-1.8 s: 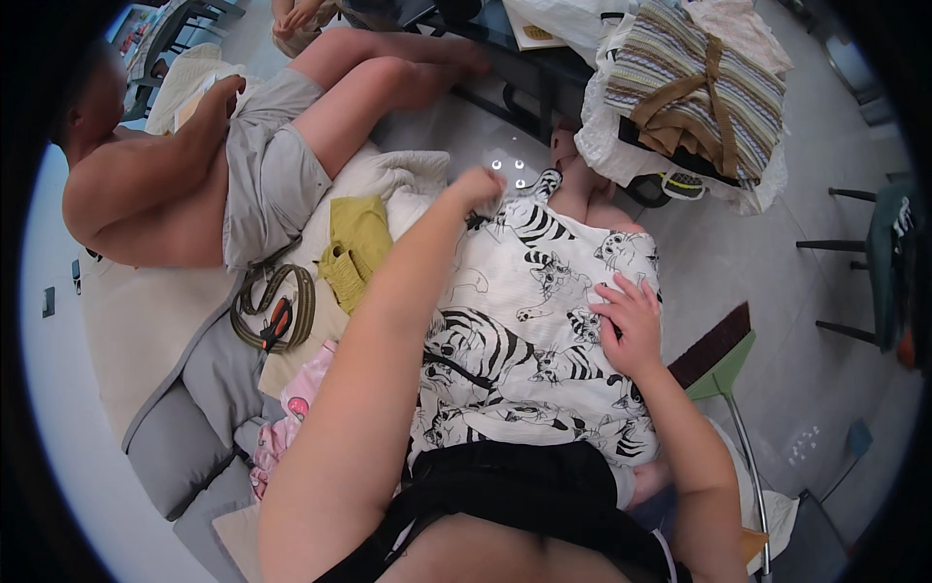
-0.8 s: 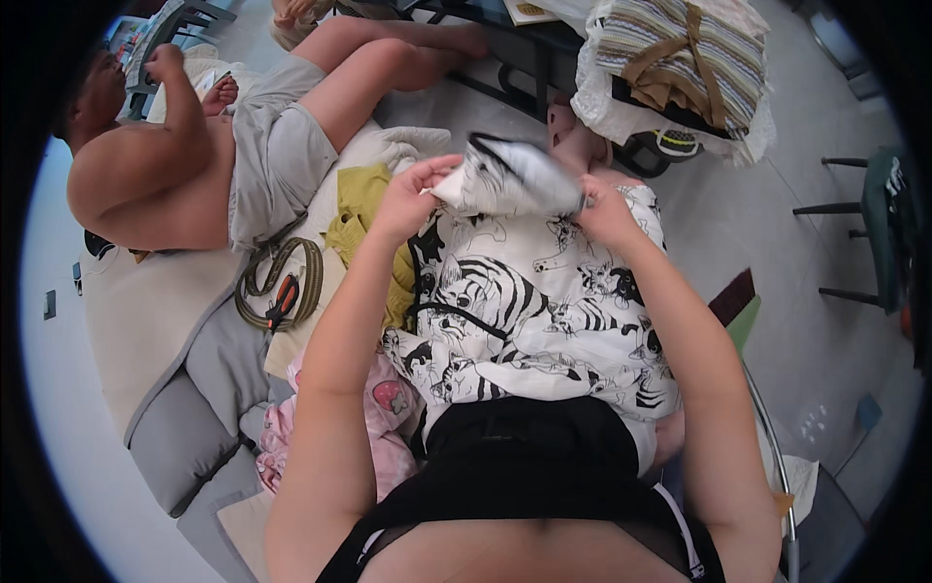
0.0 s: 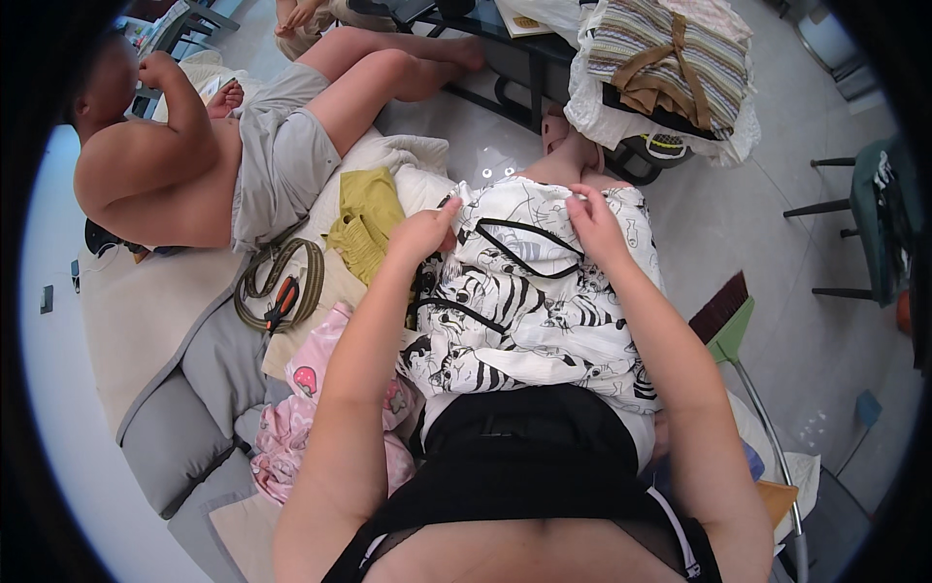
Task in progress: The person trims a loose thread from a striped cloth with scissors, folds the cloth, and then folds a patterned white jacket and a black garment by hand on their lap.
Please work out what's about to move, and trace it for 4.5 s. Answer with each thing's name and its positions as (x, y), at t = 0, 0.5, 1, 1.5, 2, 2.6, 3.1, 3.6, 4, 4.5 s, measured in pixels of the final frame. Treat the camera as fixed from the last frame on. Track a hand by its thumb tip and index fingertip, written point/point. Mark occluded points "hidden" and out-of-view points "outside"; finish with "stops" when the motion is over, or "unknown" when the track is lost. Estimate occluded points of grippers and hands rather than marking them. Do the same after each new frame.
white cat-print jacket: (532, 294) (529, 293) (528, 293) (534, 291) (545, 292) (541, 286) (540, 285) (543, 257) (535, 268) (538, 267)
left hand: (457, 199)/(450, 233) (489, 193)/(468, 158) (463, 227)/(451, 217) (425, 232)/(429, 222) (539, 251)/(541, 213) (479, 169)/(490, 150) (467, 153)/(472, 141) (437, 123)/(438, 112) (469, 199)/(460, 161) (505, 251)/(499, 211)
right hand: (567, 206)/(569, 186) (546, 238)/(551, 199) (545, 232)/(541, 223) (547, 231)/(543, 224) (574, 231)/(576, 204) (639, 203)/(645, 180) (646, 207)/(642, 196) (684, 181)/(686, 175) (626, 293)/(626, 262) (609, 356)/(607, 327)

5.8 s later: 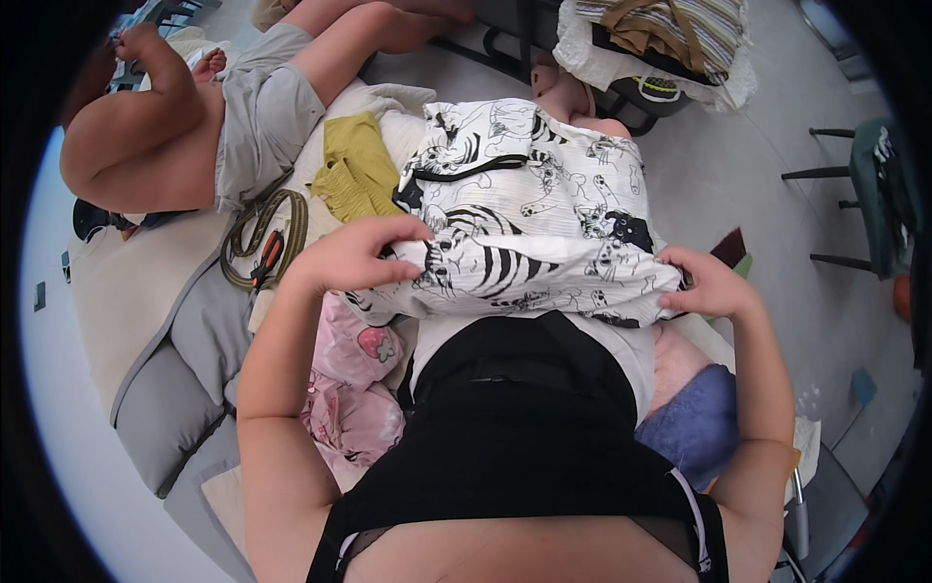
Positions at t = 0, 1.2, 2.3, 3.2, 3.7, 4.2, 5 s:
white cat-print jacket: (524, 219) (523, 170) (516, 195) (527, 204) (532, 198) stops
left hand: (415, 275)/(428, 241) (519, 227)/(521, 171) (401, 204)/(407, 182) (395, 175)/(385, 149) (414, 165)/(402, 138) (518, 143)/(508, 112) (578, 261)/(583, 219)
right hand: (660, 303)/(653, 273) (601, 223)/(606, 182) (623, 238)/(614, 224) (655, 188)/(647, 188) (659, 204)/(656, 208) (637, 187)/(643, 165) (658, 222)/(647, 232)

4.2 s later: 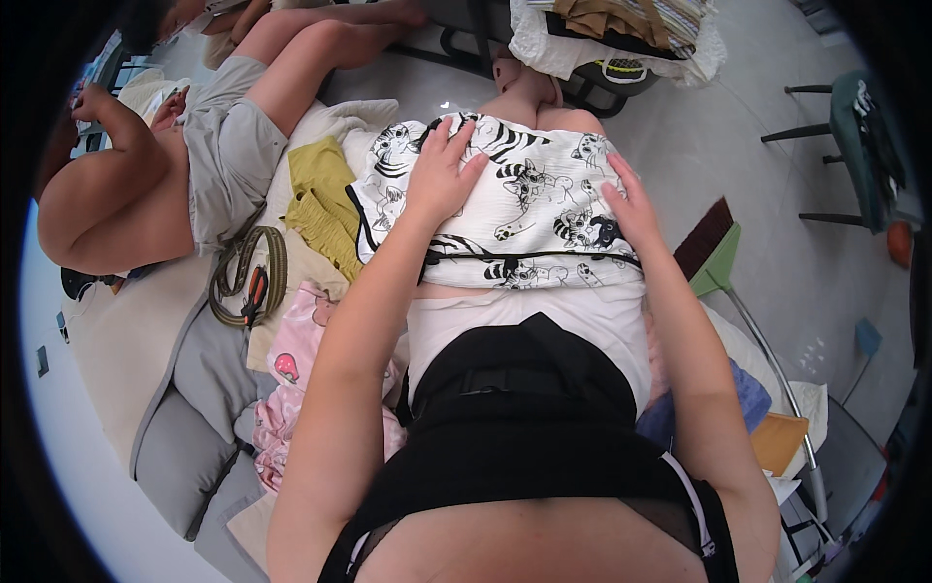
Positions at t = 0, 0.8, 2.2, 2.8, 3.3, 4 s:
white cat-print jacket: (507, 201) (507, 194) (508, 188) (499, 189) (495, 184) (508, 186)
left hand: (482, 148)/(468, 118) (557, 262)/(558, 218) (604, 258)/(632, 239) (607, 310)/(619, 280) (577, 273)/(591, 223) (607, 269)/(615, 262)
right hand: (611, 176)/(615, 152) (637, 206)/(629, 216) (680, 207)/(664, 194) (554, 254)/(539, 216) (588, 251)/(575, 234) (638, 132)/(627, 125)

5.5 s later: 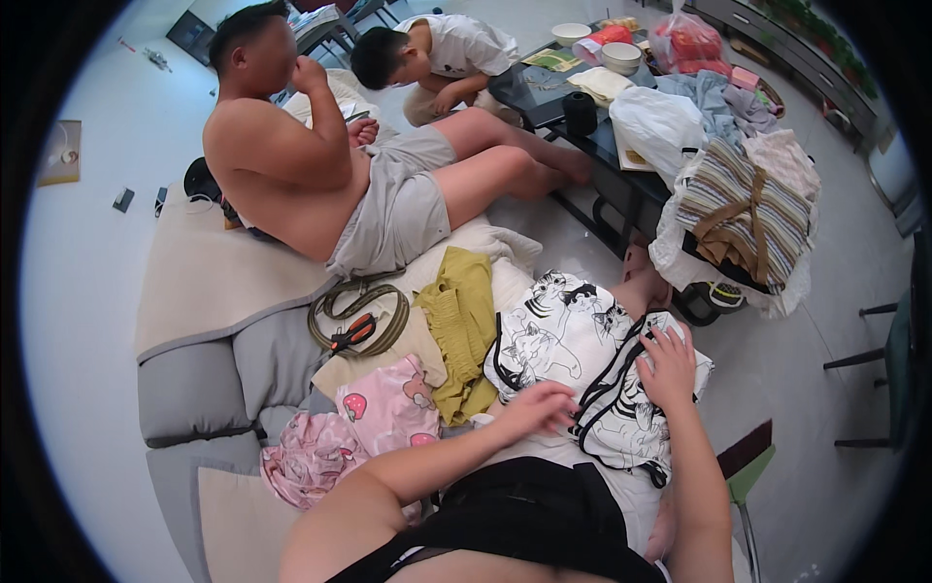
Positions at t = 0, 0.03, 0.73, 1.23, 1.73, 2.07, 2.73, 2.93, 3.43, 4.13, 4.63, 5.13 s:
white cat-print jacket: (597, 372) (594, 372) (599, 366) (661, 357) (652, 388) (652, 392) (648, 393) (647, 394) (651, 394) (635, 389) stops
left hand: (572, 399)/(581, 402) (553, 394)/(562, 401) (503, 362)/(507, 355) (648, 451)/(671, 428) (631, 477)/(653, 478) (621, 483)/(643, 496) (641, 461)/(669, 443) (633, 482)/(662, 472) (625, 506)/(636, 506) (577, 348)/(594, 348) (569, 350)/(570, 325) (599, 331)/(583, 335)
right hand: (641, 357)/(645, 335) (640, 357)/(644, 335) (572, 387)/(580, 347) (675, 373)/(664, 352) (719, 357)/(737, 333) (622, 365)/(620, 334) (691, 371)/(697, 370) (688, 381)/(687, 381) (684, 386)/(682, 377) (604, 432)/(602, 395) (616, 439)/(616, 422) (579, 436)/(585, 399)

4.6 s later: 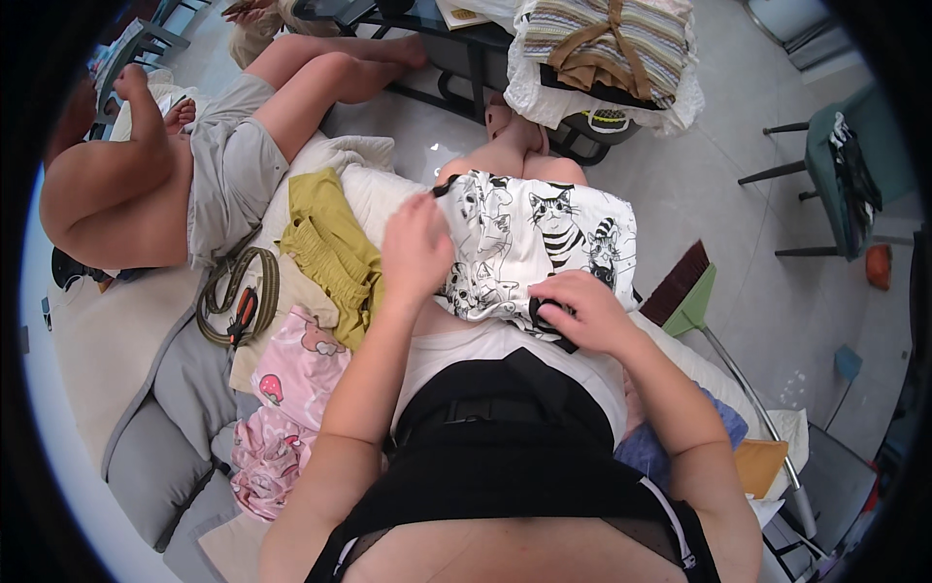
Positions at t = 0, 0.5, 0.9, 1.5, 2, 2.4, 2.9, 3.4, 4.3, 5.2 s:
white cat-print jacket: (534, 248) (541, 246) (544, 243) (542, 247) (543, 251) (539, 247) (531, 251) (536, 247) outside (604, 36)
left hand: (451, 226)/(442, 199) (479, 195)/(464, 206) (497, 200)/(479, 207) (492, 203)/(470, 215) (479, 207)/(461, 208) (545, 229)/(549, 190) (499, 252)/(487, 199) (485, 240)/(441, 198) (492, 197)/(482, 180) (503, 203)/(493, 185)
right hand: (544, 304)/(536, 286) (502, 315)/(492, 273) (502, 328)/(486, 278) (619, 215)/(630, 200) (629, 229)/(636, 211) (538, 215)/(538, 176) (585, 237)/(609, 203) (586, 251)/(588, 237) outside (577, 40)/(598, 24)

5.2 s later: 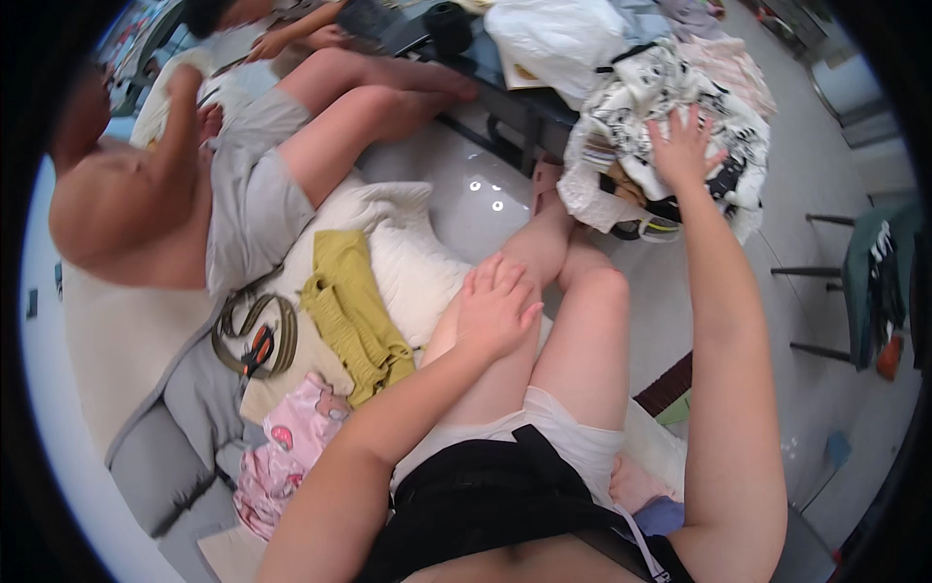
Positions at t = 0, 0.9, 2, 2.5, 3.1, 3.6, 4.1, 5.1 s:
white cat-print jacket: (681, 128) (729, 196) stops
black garment: hidden hidden outside hidden hidden hidden (434, 381) (489, 406)
left hand: (534, 304)/(528, 281) (525, 278)/(525, 262) (497, 281)/(508, 259) (422, 345)/(428, 315) (389, 530)/(384, 519) (398, 534)/(395, 520) (414, 443)/(389, 380) (493, 456)/(497, 415)
right hand: (651, 121)/(676, 104) (714, 435)/(725, 413) outside unknown

